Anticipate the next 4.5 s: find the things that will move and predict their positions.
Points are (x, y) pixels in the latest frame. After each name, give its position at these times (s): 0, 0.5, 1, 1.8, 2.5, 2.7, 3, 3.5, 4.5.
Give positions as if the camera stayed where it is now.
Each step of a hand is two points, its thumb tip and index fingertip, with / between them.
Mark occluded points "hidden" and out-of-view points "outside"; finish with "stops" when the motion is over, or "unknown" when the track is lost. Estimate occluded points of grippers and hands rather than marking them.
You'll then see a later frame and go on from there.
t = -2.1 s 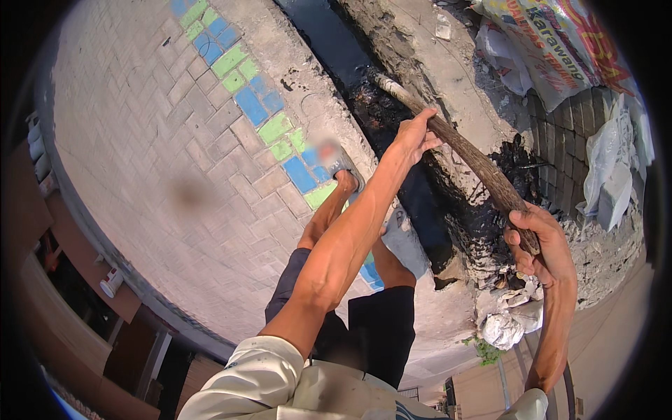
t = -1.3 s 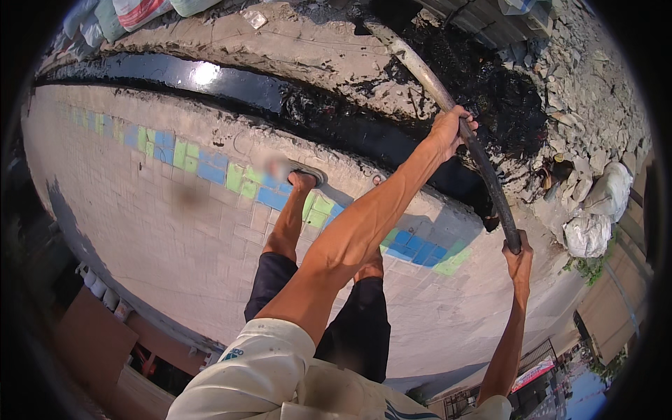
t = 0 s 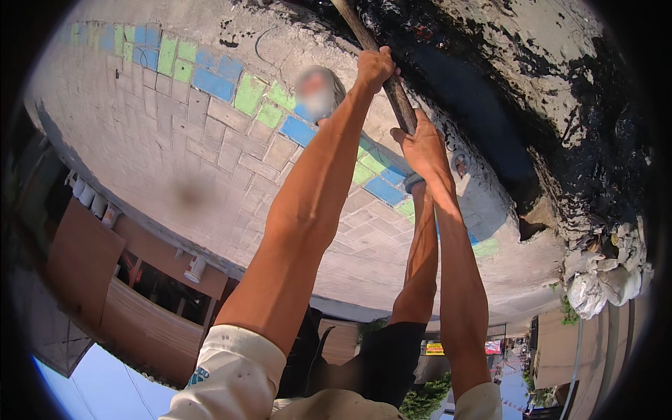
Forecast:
hoe with long wooden handle: (363, 37) (407, 65) (506, 153) (577, 179) (348, 44) (349, 26) (365, 4) (412, 60) (440, 75)
left hand: (387, 50)/(392, 55) (423, 83)/(423, 90) (459, 90)/(459, 102) (594, 200)/(588, 204) (385, 60)/(386, 78) (388, 38)/(397, 57) (388, 8)/(400, 21) (436, 68)/(434, 83) (449, 85)/(452, 91)
right hand: (398, 132)/(412, 117) (411, 163)/(432, 150) (538, 417)/(581, 361) (540, 346)/(549, 340) (409, 244)/(429, 231) (429, 202)/(445, 187) (441, 97)/(450, 83) (461, 161)/(472, 146) (483, 225)/(505, 210)

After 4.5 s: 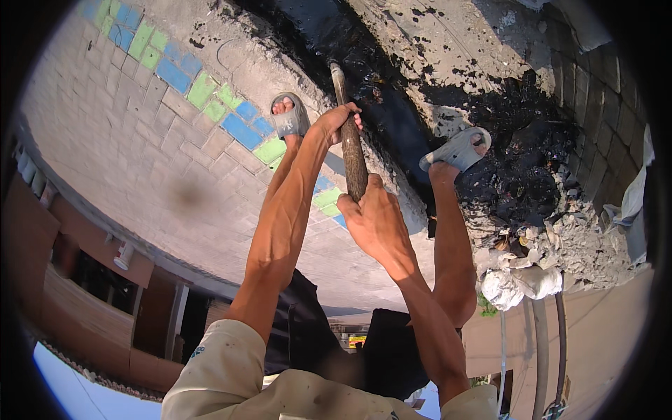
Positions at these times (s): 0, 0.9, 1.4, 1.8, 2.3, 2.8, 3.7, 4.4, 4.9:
hoe with long wooden handle: (343, 103) (520, 172) (340, 108) (361, 89) (371, 137) (356, 90) (365, 129) (453, 219) (522, 170)
left hand: (357, 106)/(358, 111) (550, 196)/(545, 200) (357, 105)/(355, 116) (374, 89)/(379, 104) (389, 149)/(380, 155) (371, 99)/(357, 103) (378, 135)/(380, 140) (457, 187)/(456, 190) (559, 225)/(549, 221)
right hand: (346, 200)/(369, 195) (552, 322)/(555, 318) (399, 242)/(407, 234) (385, 165)/(390, 160) (398, 222)/(404, 213) (381, 168)/(382, 159) (363, 202)/(375, 200) (516, 394)/(528, 354) (547, 327)/(551, 325)

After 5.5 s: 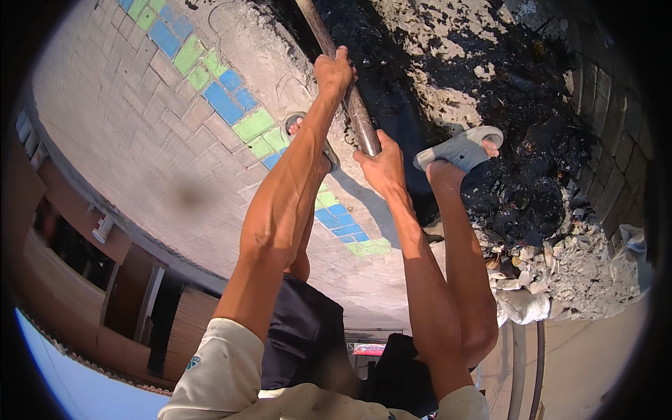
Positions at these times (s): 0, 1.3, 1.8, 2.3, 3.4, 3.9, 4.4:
hoe with long wooden handle: (326, 42) (362, 89) (365, 135) (369, 134) (529, 224) (519, 142) (327, 220)
left hand: (343, 45)/(346, 61) (377, 97)/(369, 106) (364, 143)/(377, 152) (382, 157)/(383, 160) (547, 220)/(543, 229) (547, 189)/(535, 190) (329, 314)/(314, 297)
right hand: (359, 151)/(368, 142) (388, 181)/(393, 175) (376, 222)/(383, 221) (356, 215)/(370, 213) (561, 413)/(582, 375) (495, 375)/(520, 341) (274, 381)/(300, 359)

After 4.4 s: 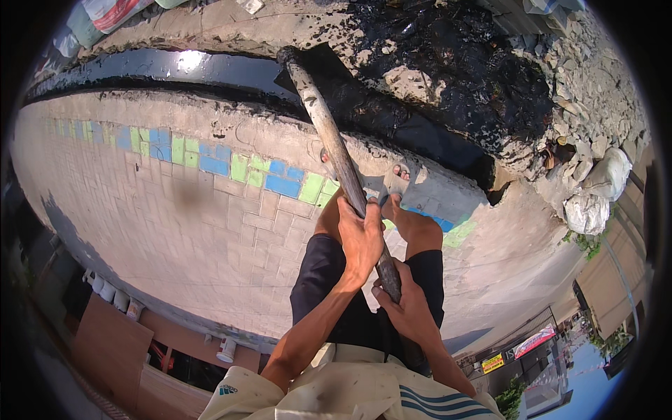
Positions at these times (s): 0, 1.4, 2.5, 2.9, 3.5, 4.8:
hoe with long wooden handle: (336, 149) (433, 155) (476, 164) (532, 139) (473, 173) (373, 126)
left hand: (373, 199)/(365, 201) (407, 168)/(403, 155) (529, 263)/(506, 240) (501, 214)/(491, 143) (387, 197)/(394, 174) (325, 142)/(324, 129)
right hand: (377, 291)/(389, 263) (430, 149)/(427, 149) (458, 178)/(452, 175) (506, 141)/(498, 143) (459, 165)/(460, 170) (359, 116)/(358, 126)

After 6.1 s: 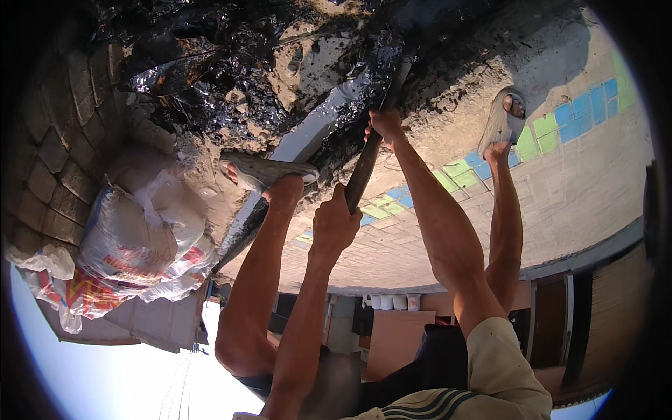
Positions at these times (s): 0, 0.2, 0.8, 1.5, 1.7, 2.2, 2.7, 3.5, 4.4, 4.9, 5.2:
hoe with long wooden handle: (388, 103) (377, 95) (371, 113) outside outside (438, 341) (433, 108) (378, 96) (386, 184) outside (175, 415)
left hand: (356, 209)/(341, 191) (327, 197)/(315, 181) (376, 236)/(353, 222) outside outside/(210, 409) (327, 375)/(314, 363) (378, 225)/(364, 201) (335, 206)/(327, 188) (403, 370)/(416, 332) outside outside/(300, 402)
right hand: (367, 110)/(372, 116) (355, 105)/(363, 108) (358, 130)/(359, 135) (375, 342)/(386, 332) (224, 391)/(237, 386) (358, 342)/(382, 329) (409, 107)/(415, 109) (356, 107)/(373, 110) (403, 179)/(408, 187) outside (202, 401)/(218, 384)

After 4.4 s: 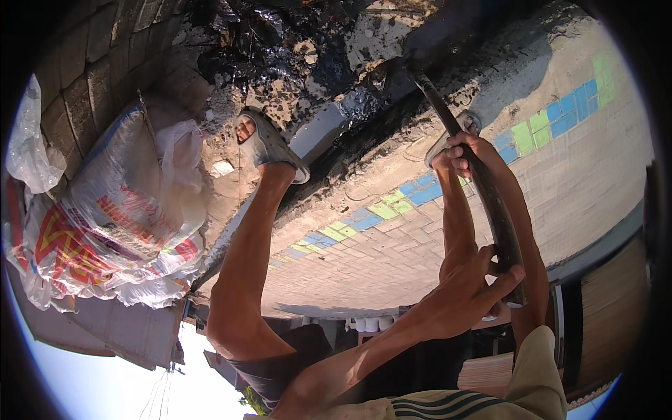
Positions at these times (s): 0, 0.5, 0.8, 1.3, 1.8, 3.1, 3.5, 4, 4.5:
hoe with long wooden handle: (449, 122) hidden (541, 109) (573, 114) (493, 64) (427, 87) (393, 111) (414, 124) (517, 278)

